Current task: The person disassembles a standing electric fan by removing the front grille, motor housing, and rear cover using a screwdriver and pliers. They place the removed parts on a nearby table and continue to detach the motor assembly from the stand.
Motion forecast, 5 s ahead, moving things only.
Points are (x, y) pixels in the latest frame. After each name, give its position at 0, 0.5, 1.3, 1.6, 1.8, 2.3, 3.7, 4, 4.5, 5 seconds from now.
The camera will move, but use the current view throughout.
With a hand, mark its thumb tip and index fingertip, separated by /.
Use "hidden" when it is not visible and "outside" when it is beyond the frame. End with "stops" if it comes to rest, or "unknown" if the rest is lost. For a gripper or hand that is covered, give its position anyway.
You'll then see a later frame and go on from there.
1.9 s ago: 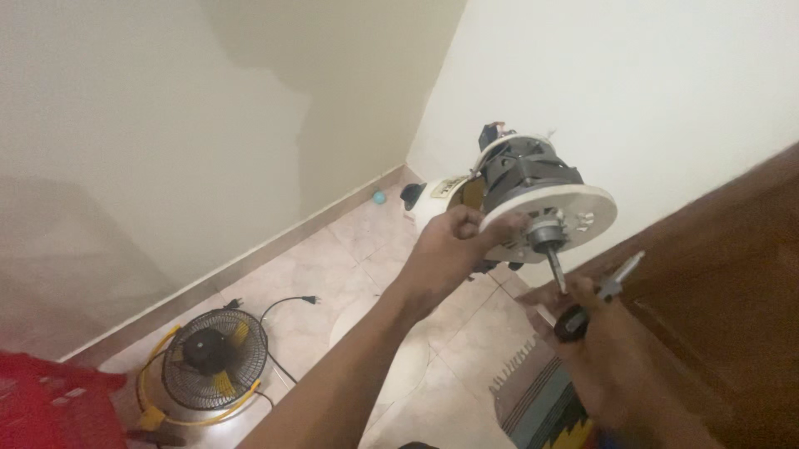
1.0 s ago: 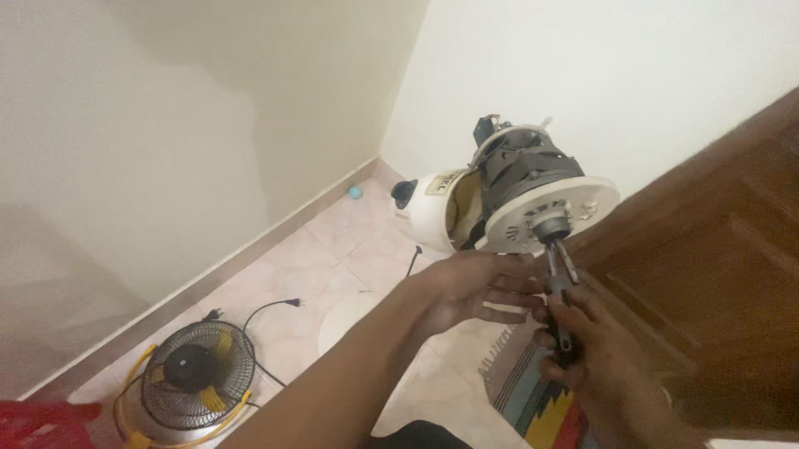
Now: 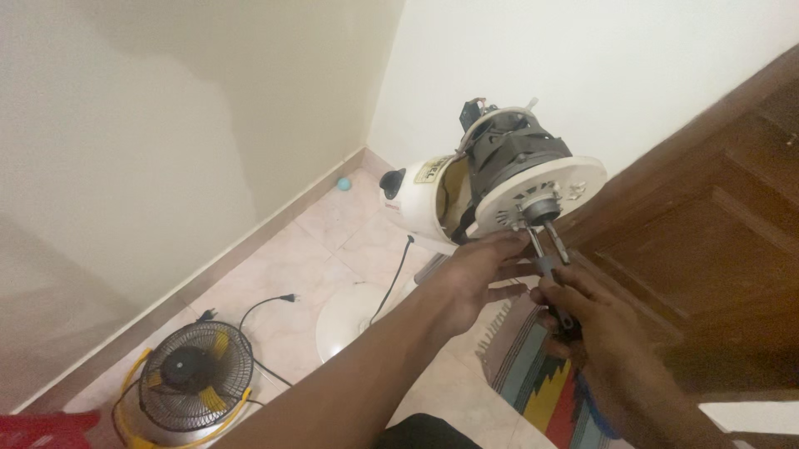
screwdriver with black and grey handle: (549, 277) (550, 276) (550, 275) (550, 273) (547, 270) (536, 262) (552, 270) (548, 271) (542, 258) (540, 261)
left hand: (518, 238)/(532, 241) (523, 237)/(537, 242) (523, 235)/(535, 237) (523, 236)/(536, 239) (519, 241)/(529, 233) (509, 227)/(523, 224) (534, 252)/(544, 257) (542, 257)/(539, 249) (552, 263)/(555, 248) (542, 256)/(557, 244)
right hand: (559, 287)/(545, 286) (560, 282)/(543, 285) (557, 285)/(543, 286) (563, 260)/(537, 264) (582, 294)/(546, 287) (568, 281)/(542, 286) (560, 305)/(563, 303) (591, 296)/(550, 310) (571, 302)/(548, 309) (572, 293)/(552, 313)

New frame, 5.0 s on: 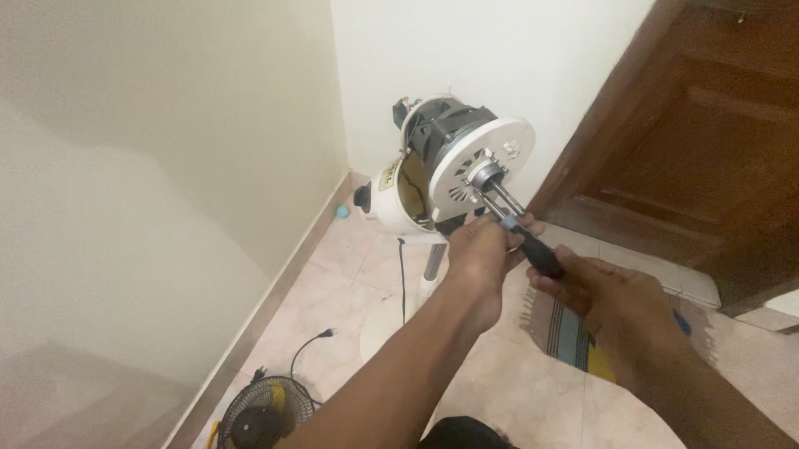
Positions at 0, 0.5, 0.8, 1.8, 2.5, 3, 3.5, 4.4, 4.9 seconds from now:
screwdriver with black and grey handle: (518, 233) (523, 237) (524, 235) (528, 239) (532, 255) (560, 370) (658, 439) outside (652, 365)
round white vented motor plate: (482, 170) (482, 170) (482, 170) (482, 170) (482, 170) (482, 170) (482, 170) (496, 216) (539, 217)
left hand: (518, 229)/(527, 213) (526, 225)/(531, 223) (526, 224)/(530, 215) (529, 233)/(518, 225) (532, 243)/(526, 234) (550, 370)/(549, 370) (426, 233)/(457, 238) (369, 224)/(429, 201) (401, 229)/(457, 220)
right hand: (557, 251)/(547, 275) (569, 251)/(552, 266) (563, 245)/(544, 265) (557, 274)/(553, 263) (553, 283)/(556, 276) (549, 378)/(547, 380) (645, 425)/(638, 441) outside (637, 363)/(634, 387)

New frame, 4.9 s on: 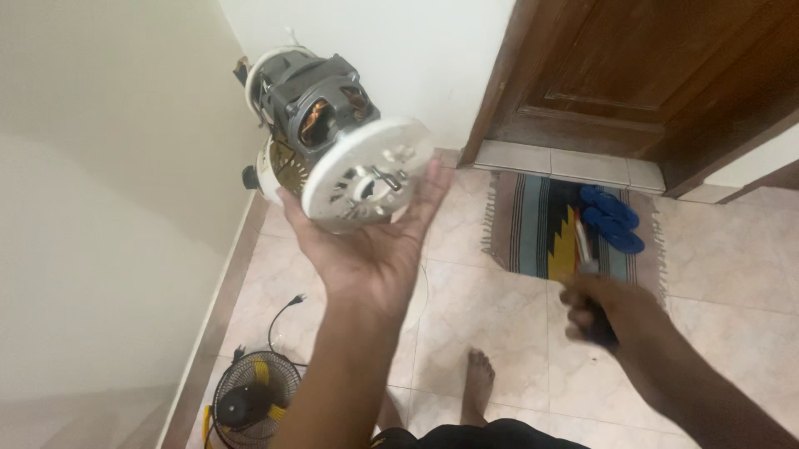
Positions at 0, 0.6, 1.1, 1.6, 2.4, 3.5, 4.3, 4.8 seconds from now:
screwdriver with black and grey handle: (589, 277) (603, 200) (782, 301) outside (679, 393) (763, 370) outside outside
round white vented motor plate: (368, 176) (499, 241) (689, 335) (778, 368) (697, 295) (737, 297) outside outside
left hand: (278, 192)/(359, 163) (390, 232)/(483, 217) (573, 294)/(600, 335) (673, 328)/(672, 328) (625, 285)/(621, 289) (666, 290)/(661, 291) outside outside
right hand: (575, 278)/(574, 301) (558, 211)/(552, 204) (736, 292)/(748, 333) outside (650, 389)/(653, 399) (729, 348)/(729, 355) outside outside

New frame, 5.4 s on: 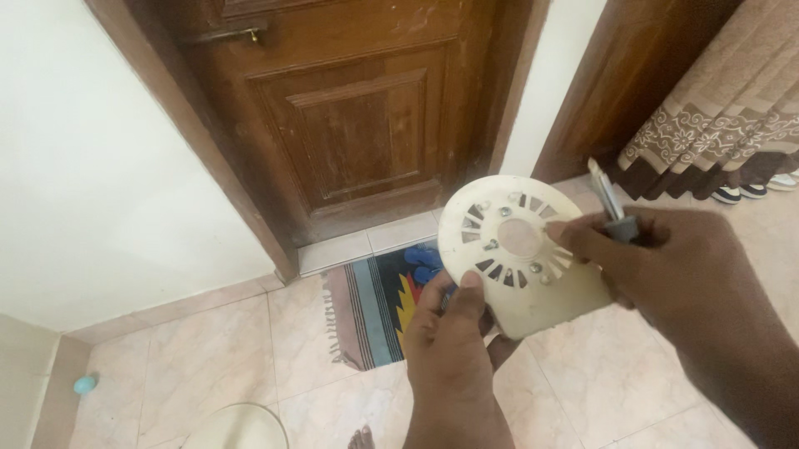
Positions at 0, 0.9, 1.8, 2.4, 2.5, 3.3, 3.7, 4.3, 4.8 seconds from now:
screwdriver with black and grey handle: (623, 229) (563, 217) (591, 186) (600, 197) (597, 196) (746, 301) outside outside outside
round white vented motor plate: (521, 249) (517, 256) (532, 275) (542, 274) (542, 274) (618, 307) outside outside outside
left hand: (471, 270)/(481, 263) (471, 274)/(485, 257) (474, 286)/(486, 269) (481, 281)/(492, 263) (482, 280)/(494, 263) (552, 300)/(566, 282) outside outside outside
right hand: (566, 240)/(579, 265) (506, 257)/(527, 259) (526, 237)/(552, 224) (537, 238)/(556, 216) (534, 237)/(557, 220) (663, 295)/(697, 335) outside outside outside

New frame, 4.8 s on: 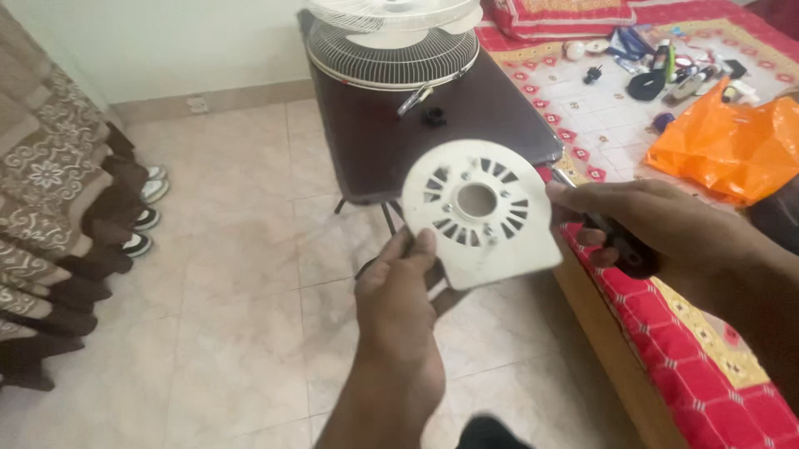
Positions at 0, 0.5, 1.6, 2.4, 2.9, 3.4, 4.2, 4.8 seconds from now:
screwdriver with black and grey handle: (597, 222) (514, 153) (480, 142) hidden hidden hidden hidden hidden
round white vented motor plate: (479, 212) (429, 163) (426, 161) hidden hidden hidden hidden hidden
left hand: (426, 225)/(440, 215) (406, 192)/(408, 190) (403, 228)/(395, 225) outside unknown
right hand: (572, 193)/(565, 221) (518, 164)/(506, 148) (449, 147)/(443, 132) outside unknown

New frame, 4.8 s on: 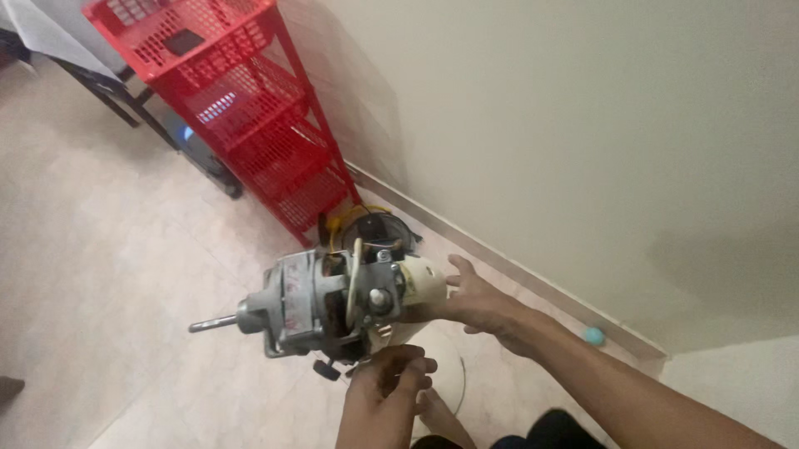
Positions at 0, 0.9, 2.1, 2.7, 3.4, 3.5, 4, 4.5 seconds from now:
white rear motor cover with yellow label and black knob: (418, 293) (422, 284) (476, 281) (509, 317) (497, 312) (494, 309) (499, 307) (489, 286)
left hand: (422, 361)/(426, 351) (477, 357)/(455, 367) (556, 293)/(514, 295) (481, 280)/(484, 305) (402, 267)/(428, 285) (395, 269)/(424, 282) (480, 261)/(412, 262) (606, 339)/(442, 259)
right hand: (414, 311)/(459, 258) (431, 287)/(428, 258) (497, 249)/(490, 260) (519, 264)/(494, 249) (528, 251)/(510, 242) (528, 247)/(514, 237) (520, 241)/(518, 238) (509, 240)/(505, 239)

